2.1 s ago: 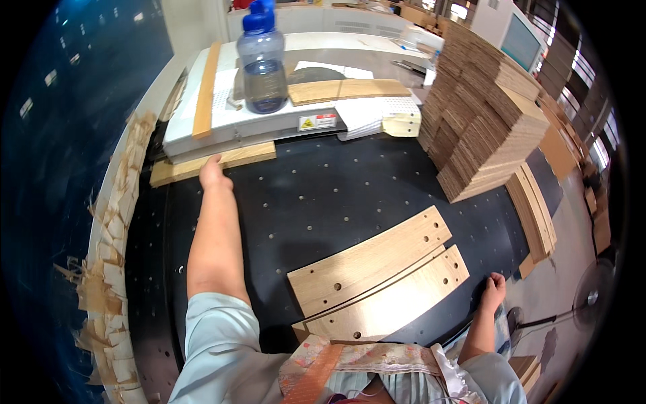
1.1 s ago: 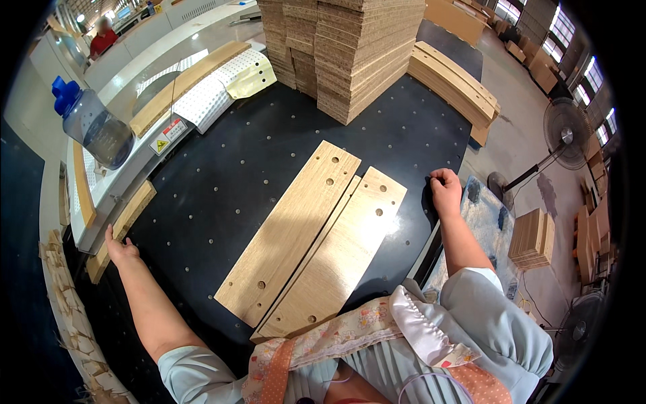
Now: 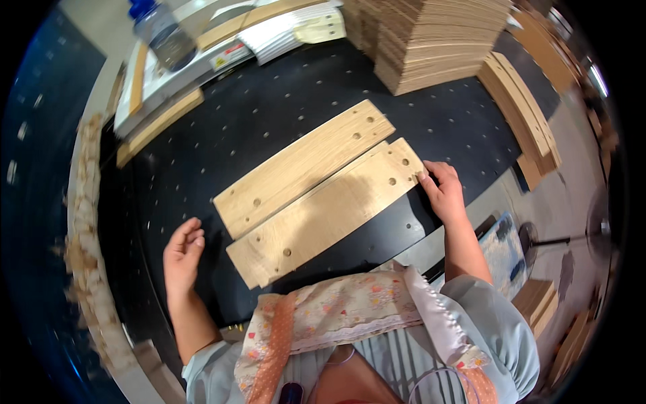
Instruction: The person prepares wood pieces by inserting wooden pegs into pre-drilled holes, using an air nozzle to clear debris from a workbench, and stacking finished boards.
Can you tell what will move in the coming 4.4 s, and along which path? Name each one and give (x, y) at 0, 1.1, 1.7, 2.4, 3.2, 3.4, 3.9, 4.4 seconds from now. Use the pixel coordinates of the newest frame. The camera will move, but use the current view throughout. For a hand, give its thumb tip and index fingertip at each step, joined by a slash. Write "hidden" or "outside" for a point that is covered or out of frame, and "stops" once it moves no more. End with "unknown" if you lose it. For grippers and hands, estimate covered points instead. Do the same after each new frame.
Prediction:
light wooden board with drilled holes: (329, 214) (338, 216) (354, 208) stops
small white filler crayon: hidden hidden hidden hidden (158, 78) (143, 91) (355, 165) (420, 179)
left hand: (202, 241)/(195, 220) (249, 279)/(226, 258) (247, 143)/(228, 122) (184, 78)/(166, 74) (176, 92)/(165, 82) (162, 91)/(148, 85) (333, 165)/(340, 157) (352, 171)/(355, 124)
right hand: (424, 176)/(426, 165) (421, 194)/(419, 173) (423, 154)/(424, 141) (439, 158)/(439, 155) (435, 158)/(435, 155) (433, 154)/(433, 152) (422, 154)/(420, 147) (422, 188)/(419, 179)

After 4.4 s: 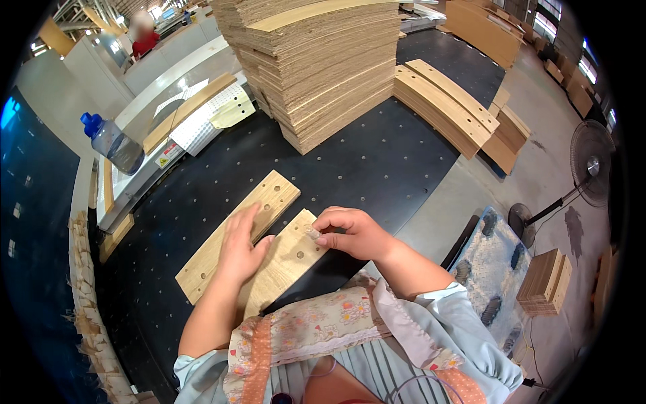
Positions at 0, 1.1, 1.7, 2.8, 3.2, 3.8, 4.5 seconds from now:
light wooden board with drilled holes: (238, 233) (277, 258) (283, 259) (285, 260) (285, 259) (285, 259) hidden
small white filler crayon: (315, 234) (370, 218) (350, 219) (357, 224) (356, 221) (348, 224) (359, 215)
left hand: (268, 238)/(256, 201) (297, 277)/(287, 239) (302, 272)/(290, 238) stops
right hand: (319, 242)/(314, 235) (369, 224)/(373, 211) (352, 226)/(351, 217) (360, 230)/(357, 223) (358, 229)/(357, 221) (352, 231)/(351, 222) (357, 222)/(359, 216)

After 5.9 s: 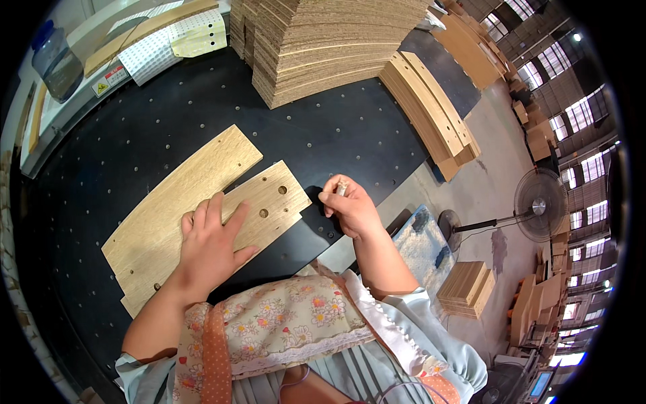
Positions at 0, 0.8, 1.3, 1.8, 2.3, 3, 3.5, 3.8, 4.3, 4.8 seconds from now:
small white filler crayon: (339, 191) (322, 200) (317, 209) (329, 217) (327, 201) (318, 206) (325, 215) (318, 203) (316, 197) (334, 194)
right hand: (323, 194)/(328, 192) (322, 200)/(323, 197) (318, 210)/(318, 206) (323, 215)/(322, 211) (316, 200)/(320, 198) (319, 206)/(319, 205) (313, 217)/(320, 212) (299, 211)/(316, 199) (301, 199)/(311, 200) (315, 196)/(313, 203)

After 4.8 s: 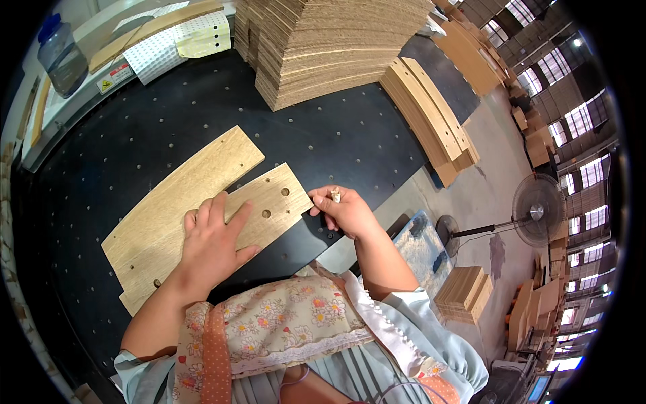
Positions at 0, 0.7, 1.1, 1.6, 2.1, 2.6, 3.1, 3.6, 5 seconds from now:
light wooden board with drilled holes: (232, 227) (231, 227) (230, 227) (229, 227) (228, 230) (215, 242) (221, 239) (228, 231) (229, 229)
small white filler crayon: (334, 196) (317, 206) (320, 204) (320, 207) (336, 202) (326, 204) (342, 198) (312, 220) (316, 196)
right hand: (315, 198)/(313, 204) (320, 205)/(317, 202) (322, 203)/(321, 200) (318, 206)/(318, 204) (323, 203)/(323, 201) (313, 203)/(325, 203) (328, 196)/(335, 197) (309, 217)/(313, 217) (318, 195)/(318, 192)

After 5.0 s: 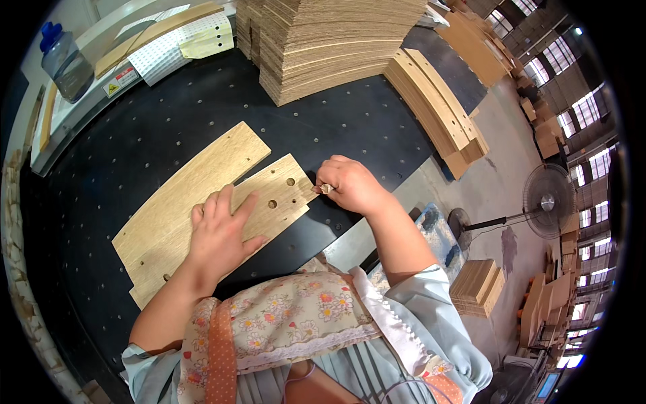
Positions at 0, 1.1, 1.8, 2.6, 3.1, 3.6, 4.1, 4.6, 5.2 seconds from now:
light wooden board with drilled holes: (237, 222) (231, 223) (232, 222) (230, 221) (230, 222) (231, 220) (215, 224) (170, 223) (224, 238)
small white filler crayon: (323, 188) (329, 190) (340, 184) (314, 191) (309, 203) (350, 183) (343, 199) (339, 202) (357, 187)
left hand: (260, 239)/(253, 194) (255, 240)/(250, 196) (258, 239)/(250, 194) (259, 240)/(251, 196) (259, 240)/(251, 195) (258, 240)/(247, 190) (228, 260)/(206, 205) (189, 260)/(156, 212) (234, 270)/(219, 223)
right hand: (325, 187)/(325, 184) (325, 190)/(329, 189) (323, 191)/(330, 189) (324, 184)/(320, 186) (320, 196)/(312, 191) (331, 183)/(341, 188) (328, 197)/(336, 199) (326, 201)/(335, 202) (342, 189)/(336, 180)

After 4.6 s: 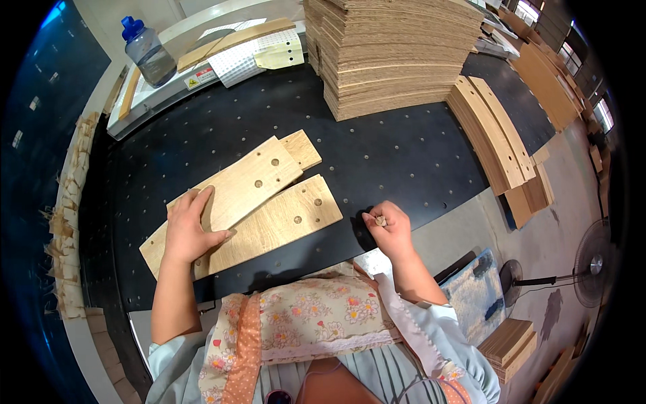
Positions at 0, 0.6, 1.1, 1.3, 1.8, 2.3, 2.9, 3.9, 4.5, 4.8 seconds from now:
light wooden board with drilled holes: (222, 204) (268, 231) (269, 234) (275, 231) (276, 230) (262, 237) (268, 236) (268, 236) (260, 237) (259, 238)
light wooden board with drilled holes: (258, 230) (258, 230) (258, 230) (258, 230) (258, 230) (258, 230) (258, 230) (258, 230) (258, 230) (253, 215)
small white filler crayon: (378, 220) (398, 209) (384, 192) (330, 185) (225, 187) (209, 201) (162, 164) hidden hidden hidden
left hand: (227, 237)/(211, 190) (264, 257)/(262, 212) (240, 270)/(234, 248) (215, 272)/(203, 255) (221, 280)/(201, 261) (190, 276)/(174, 258) (164, 179)/(165, 179) (157, 194)/(157, 190) (193, 279)/(178, 258) (187, 278)/(175, 260)
right hand: (366, 217)/(374, 219) (384, 209)/(380, 199) (364, 193)/(364, 184) (323, 195)/(320, 183) (217, 178)/(221, 188) (205, 191)/(206, 198) (232, 220)/(228, 200) (362, 204)/(369, 185) (336, 223)/(338, 202) (334, 228)/(336, 206)

